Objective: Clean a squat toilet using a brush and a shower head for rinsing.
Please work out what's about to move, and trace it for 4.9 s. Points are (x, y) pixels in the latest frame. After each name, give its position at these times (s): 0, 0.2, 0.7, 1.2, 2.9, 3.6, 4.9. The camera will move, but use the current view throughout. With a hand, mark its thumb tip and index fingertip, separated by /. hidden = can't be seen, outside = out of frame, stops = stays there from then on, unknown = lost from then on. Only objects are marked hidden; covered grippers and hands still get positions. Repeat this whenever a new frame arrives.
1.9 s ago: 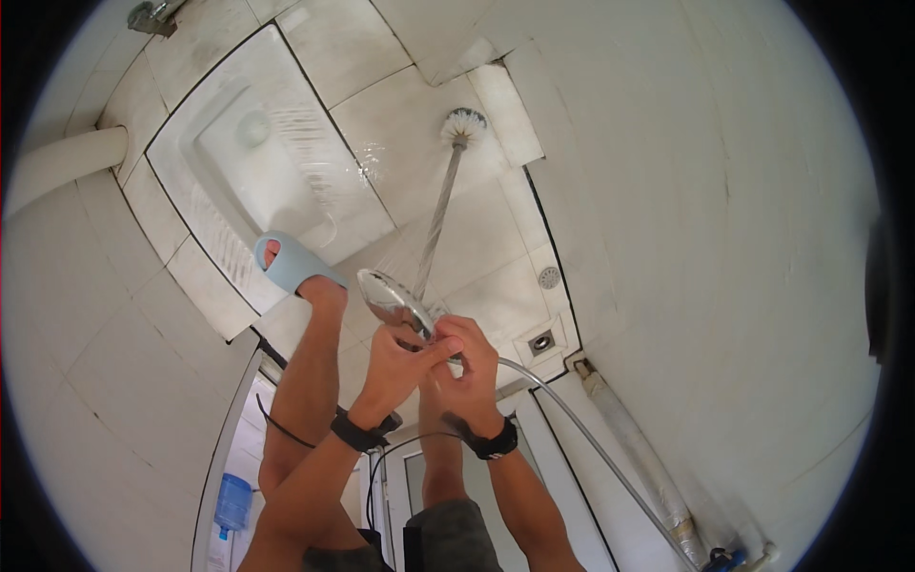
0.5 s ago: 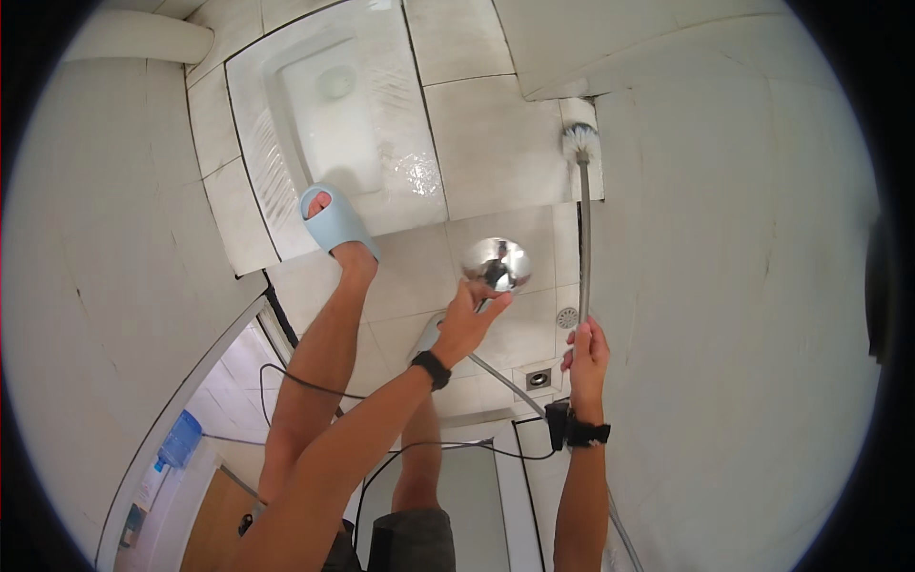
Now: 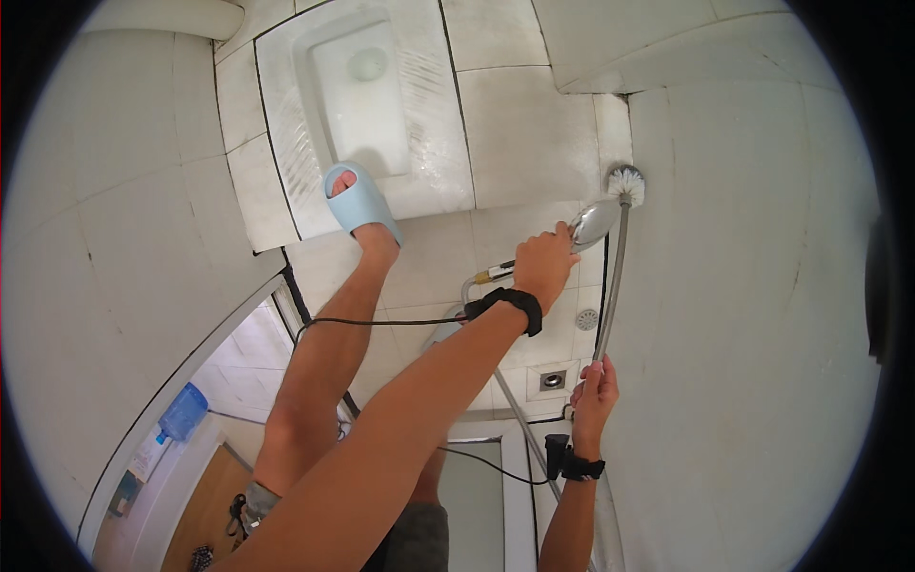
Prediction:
long-handled toilet brush: (619, 265) (617, 271) (619, 265) (635, 191) (633, 185) (601, 182) (605, 246)
chrome handheld shower head: (583, 232) (604, 232) (599, 190) (478, 259) (440, 252) (397, 233) (425, 254)
left hand: (576, 257)/(559, 241) (598, 254)/(582, 235) (586, 225)/(570, 213) (511, 289)/(491, 309) (483, 280)/(453, 298) (443, 266)/(437, 264) (468, 288)/(440, 308)
right hand: (596, 364)/(600, 351) (597, 359)/(600, 348) (592, 356)/(603, 340) (612, 274)/(621, 258) (629, 251)/(626, 236) (574, 247)/(566, 235) (584, 345)/(595, 327)

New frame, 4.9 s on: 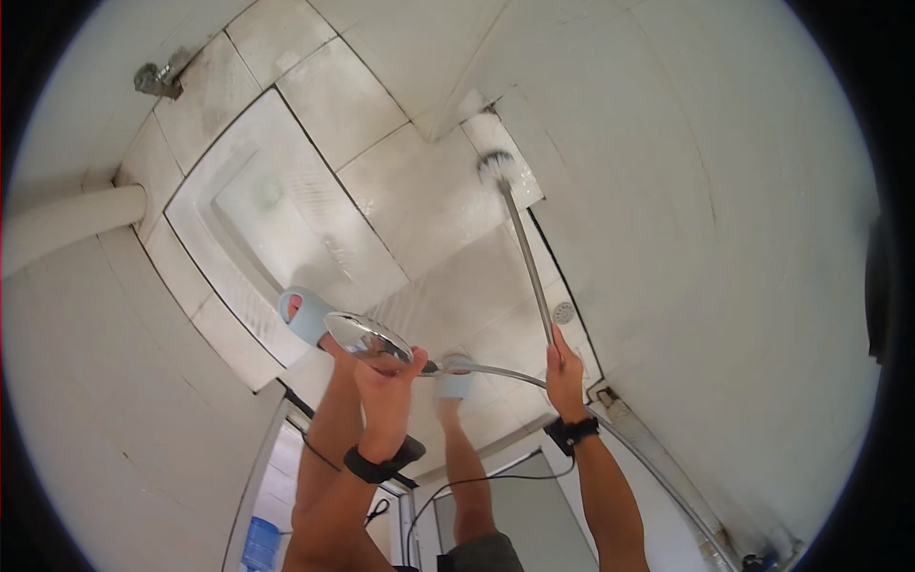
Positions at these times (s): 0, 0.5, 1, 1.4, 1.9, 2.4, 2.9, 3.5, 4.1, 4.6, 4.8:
long-handled toilet brush: (526, 250) (549, 291) (531, 347) (419, 229) (409, 188) (331, 59) (419, 188) (324, 95) (367, 193) (412, 249) (409, 247)
chrome handheld shower head: (379, 345) (392, 338) (328, 326) (308, 319) (296, 310) (287, 327) (264, 330) (229, 329) (254, 310) (316, 224) (299, 212)
left hand: (423, 353)/(410, 378) (433, 348)/(420, 374) (374, 326)/(364, 347) (342, 313)/(335, 349) (331, 315)/(318, 336) (313, 324)/(307, 336) (301, 323)/(298, 349) (264, 317)/(267, 323) (284, 307)/(279, 334) (335, 264)/(316, 267) (321, 245)/(305, 258)
right hand: (551, 340)/(554, 319) (580, 374)/(582, 355) (556, 441)/(564, 420) (482, 331)/(480, 301) (467, 278)/(465, 249) (376, 115)/(376, 96) (480, 284)/(481, 256) (372, 163)/(373, 141) (443, 271)/(445, 243) (491, 352)/(486, 327) (495, 343)/(490, 337)

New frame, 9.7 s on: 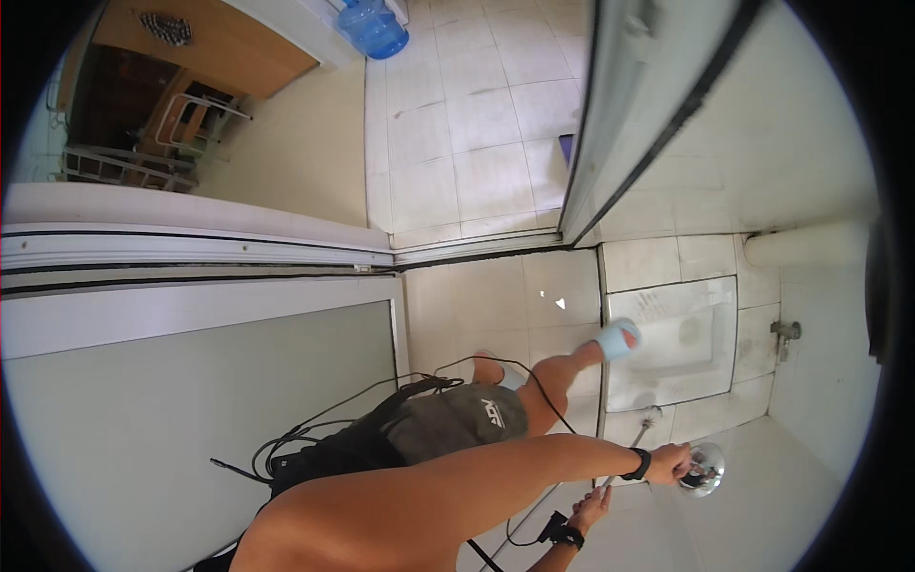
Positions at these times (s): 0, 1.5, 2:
long-handled toilet brush: (633, 445) (589, 402) (575, 365)
chrome handheld shower head: (698, 469) (639, 429) hidden
left hand: (676, 480)/(682, 463) (613, 447)/(615, 427) (633, 383)/(630, 381)
right hand: (600, 488)/(611, 484) (570, 460)/(575, 458) (506, 382)/(514, 376)

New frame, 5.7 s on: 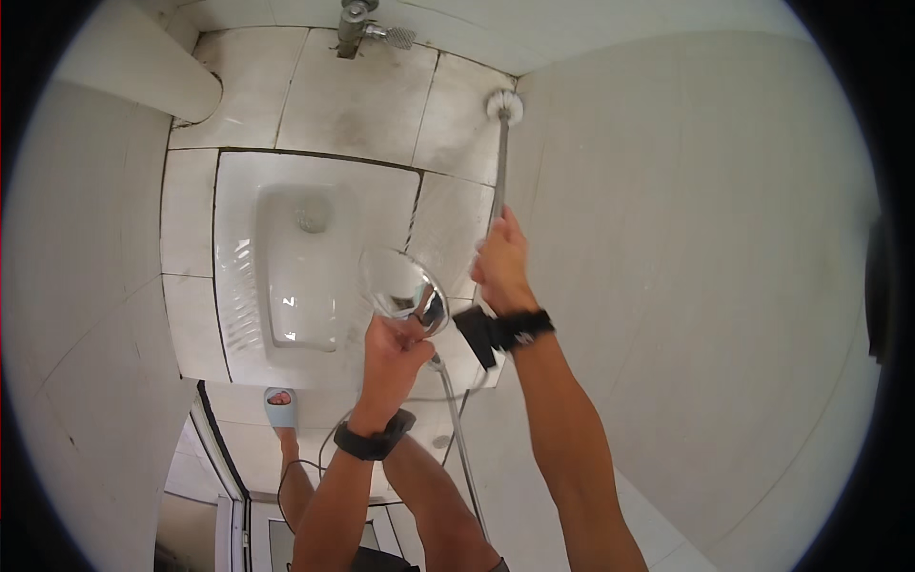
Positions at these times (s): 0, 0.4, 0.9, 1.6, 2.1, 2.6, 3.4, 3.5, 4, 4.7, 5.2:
long-handled toilet brush: (502, 164) (582, 106) (573, 43) (562, 80) (610, 88) (553, 78) (685, 227) (652, 326) (654, 341) (716, 47) (688, 51)
chrome handheld shower head: (409, 297) (397, 295) (387, 294) (419, 299) (450, 207) (445, 298) (368, 399) (304, 445) hidden hidden hidden
left hand: (430, 347)/(419, 332) (420, 343)/(399, 325) (420, 343)/(401, 328) (444, 349)/(419, 317) (482, 269)/(466, 242) (473, 346)/(449, 320) (410, 456)/(387, 427) (376, 509)/(347, 520) unknown
right hand: (511, 212)/(513, 203) (639, 143)/(629, 126) (620, 23)/(627, 19) (618, 89)/(619, 86) (694, 134)/(677, 113) (596, 101)/(597, 97) (746, 368)/(749, 332) (691, 472)/(702, 438) (644, 510)/(648, 463) (743, 249)/(731, 209) (707, 224)/(701, 190)

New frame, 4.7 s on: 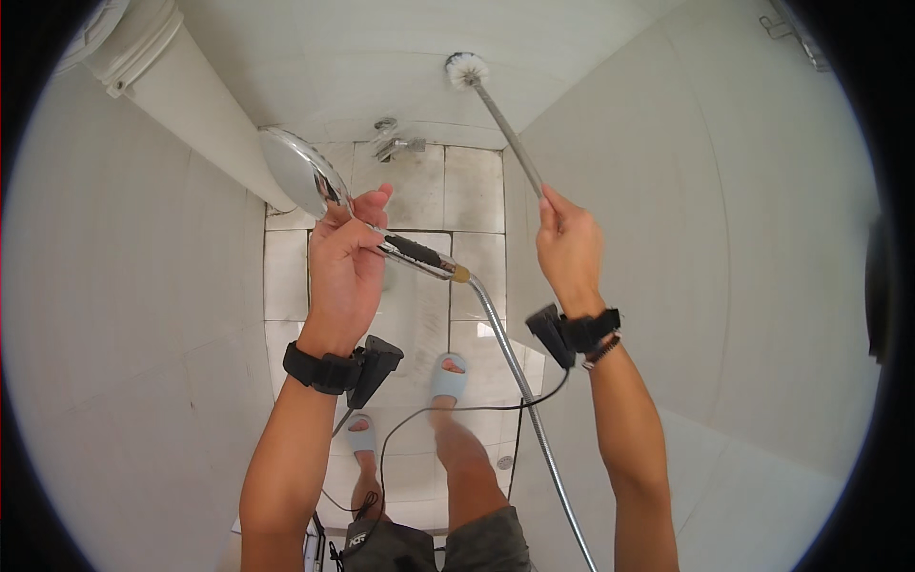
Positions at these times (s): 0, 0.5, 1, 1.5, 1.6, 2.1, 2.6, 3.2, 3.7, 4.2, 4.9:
long-handled toilet brush: (508, 133) (508, 135) (519, 118) (584, 61) (567, 63) (533, 87) (579, 109) (531, 153) (523, 132) (524, 148) (537, 122)
chrome handheld shower head: (326, 193) (313, 214) (311, 206) (307, 221) (300, 222) (309, 223) (298, 224) (301, 212) (302, 213) (313, 223) (304, 231)
left hand: (371, 234)/(355, 206) (361, 256)/(346, 226) (362, 254)/(351, 217) (363, 263)/(358, 223) (354, 266)/(339, 222) (360, 269)/(346, 228) (352, 267)/(336, 222) (357, 256)/(346, 208) (356, 261)/(346, 219) (363, 267)/(353, 230) (356, 271)/(343, 238)
right hand: (549, 203)/(548, 190) (541, 202)/(539, 189) (564, 201)/(561, 183) (628, 200)/(628, 162) (614, 207)/(616, 166) (577, 178)/(576, 159) (578, 231)/(587, 202) (546, 241)/(550, 219) (544, 237)/(547, 216) (548, 205)/(549, 199) (586, 177)/(581, 171)

